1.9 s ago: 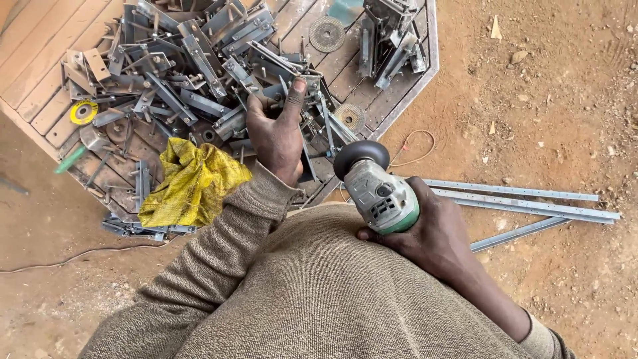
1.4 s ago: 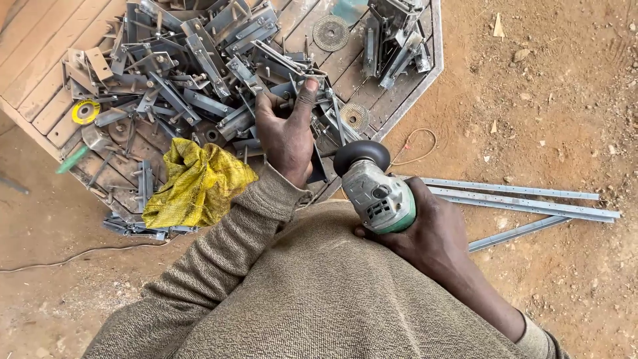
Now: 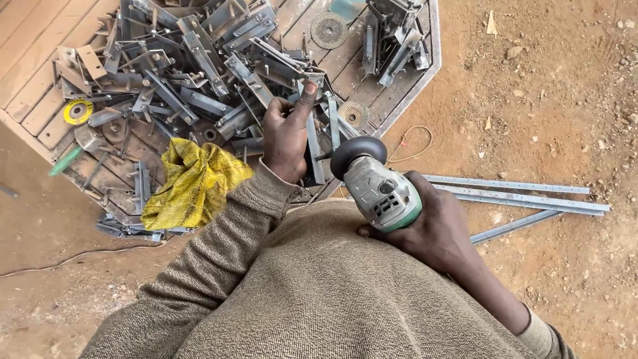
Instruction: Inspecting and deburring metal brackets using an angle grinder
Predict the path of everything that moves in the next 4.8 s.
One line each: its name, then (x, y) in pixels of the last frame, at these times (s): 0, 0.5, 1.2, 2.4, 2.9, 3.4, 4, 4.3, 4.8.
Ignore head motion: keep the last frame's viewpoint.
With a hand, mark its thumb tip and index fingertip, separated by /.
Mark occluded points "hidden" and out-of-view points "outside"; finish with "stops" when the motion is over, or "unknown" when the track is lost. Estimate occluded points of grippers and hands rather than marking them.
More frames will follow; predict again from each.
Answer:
steel bracket with bolted strap: (319, 132) (314, 123) (317, 131) (325, 181) (320, 178) (324, 177) (317, 179) (313, 179) (318, 173)
left hand: (306, 86)/(292, 106) (295, 76)/(291, 91) (300, 85)/(295, 102) (340, 147)/(343, 159) (343, 139)/(344, 153) (345, 145)/(346, 158) (334, 132)/(326, 152) (333, 136)/(317, 150) (332, 132)/(315, 145)
right hand: (363, 234)/(393, 193) (367, 251)/(379, 201) (370, 257)/(379, 205) (366, 243)/(389, 196) (369, 235)/(398, 195) (362, 238)/(385, 193) (364, 236)/(390, 192) (362, 240)/(385, 197) (366, 247)/(388, 203)

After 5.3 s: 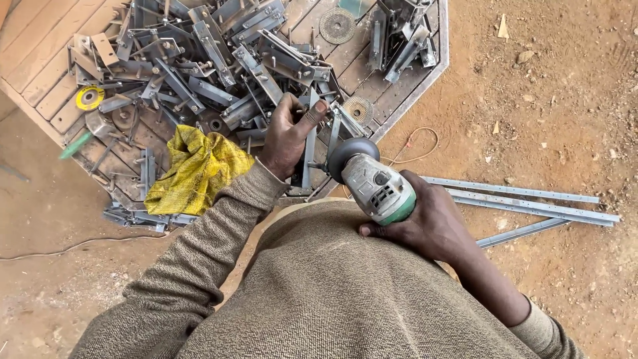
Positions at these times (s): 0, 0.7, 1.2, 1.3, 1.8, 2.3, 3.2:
green and grey angle grinder: (376, 185) (375, 183) (370, 181) (368, 180) (372, 176) (388, 167) (403, 164)
steel bracket with bolted strap: (318, 142) (303, 122) (286, 117) (286, 115) (284, 112) (290, 111) (284, 136)
left hand: (322, 100)/(304, 111) (284, 80)/(280, 93) (260, 84)/(269, 80) (263, 83)/(273, 82) (253, 74)/(277, 89) (268, 88)/(291, 93) (280, 128)/(305, 128)
right hand: (359, 231)/(385, 193) (362, 236)/(374, 195) (357, 233)/(367, 193) (358, 233)/(368, 192) (358, 224)/(370, 188) (366, 213)/(382, 185) (381, 205)/(401, 183)

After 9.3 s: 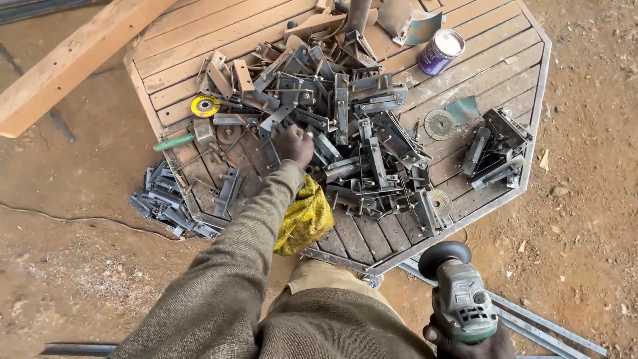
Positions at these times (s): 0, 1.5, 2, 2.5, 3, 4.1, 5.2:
green and grey angle grinder: (461, 297) (501, 300) (543, 327) (556, 354) (520, 346) (529, 334) (508, 333)
large steel bracket with bolted strap: (302, 132) (355, 196) (435, 243) (465, 262) (485, 271) (449, 238) (426, 252)
left hand: (308, 138)/(303, 141) (355, 174)/(369, 176) (435, 213)/(445, 209) (477, 228)/(465, 214) (509, 243)/(479, 239) (405, 198)/(448, 206) (381, 219)/(407, 204)
right hand: (427, 333)/(438, 305) (465, 335)/(478, 323) outside/(533, 339) outside/(537, 348) outside/(508, 328) outside/(514, 344) outside/(495, 340)

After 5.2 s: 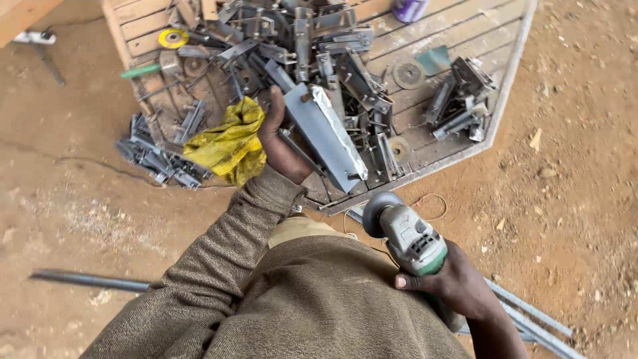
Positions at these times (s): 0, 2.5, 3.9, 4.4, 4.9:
green and grey angle grinder: (409, 236) hidden hidden hidden (370, 201)
dark steel angle bracket with bolts: (236, 83) (236, 83) (190, 85) hidden hidden
left hand: (274, 89)/(311, 87) (146, 142)/(145, 140) (192, 98)/(184, 92) (237, 69)/(239, 62) (221, 49)/(221, 52)

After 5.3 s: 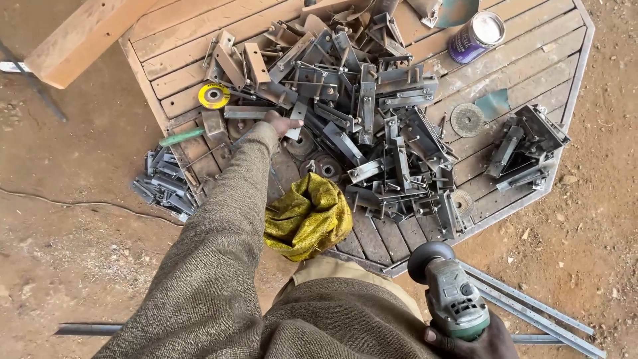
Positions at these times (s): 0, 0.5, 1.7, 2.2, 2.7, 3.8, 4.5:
green and grey angle grinder: (454, 296) (464, 299) (464, 295) (474, 293) hidden (448, 277) (451, 285)
steel angle bracket with two bolts: (242, 193) (242, 193) (242, 193) (242, 193) (242, 193) (216, 160) (220, 163)
dark steel angle bracket with bolts: hidden (236, 173) (236, 173) (241, 165) (242, 140) (251, 144) (251, 144)
short light grey steel bracket: (296, 120) (311, 135) (279, 188) (276, 199) stops
left hand: (304, 122)/(290, 129) (297, 149)/(301, 129) (258, 198)/(274, 204) (239, 177)/(232, 172) (225, 152)/(223, 149) (217, 172)/(211, 166) (258, 205)/(259, 209)
right hand: (424, 332)/(441, 310) (434, 334)/(451, 304) (437, 333)/(452, 305) (474, 335)/(484, 315) unknown

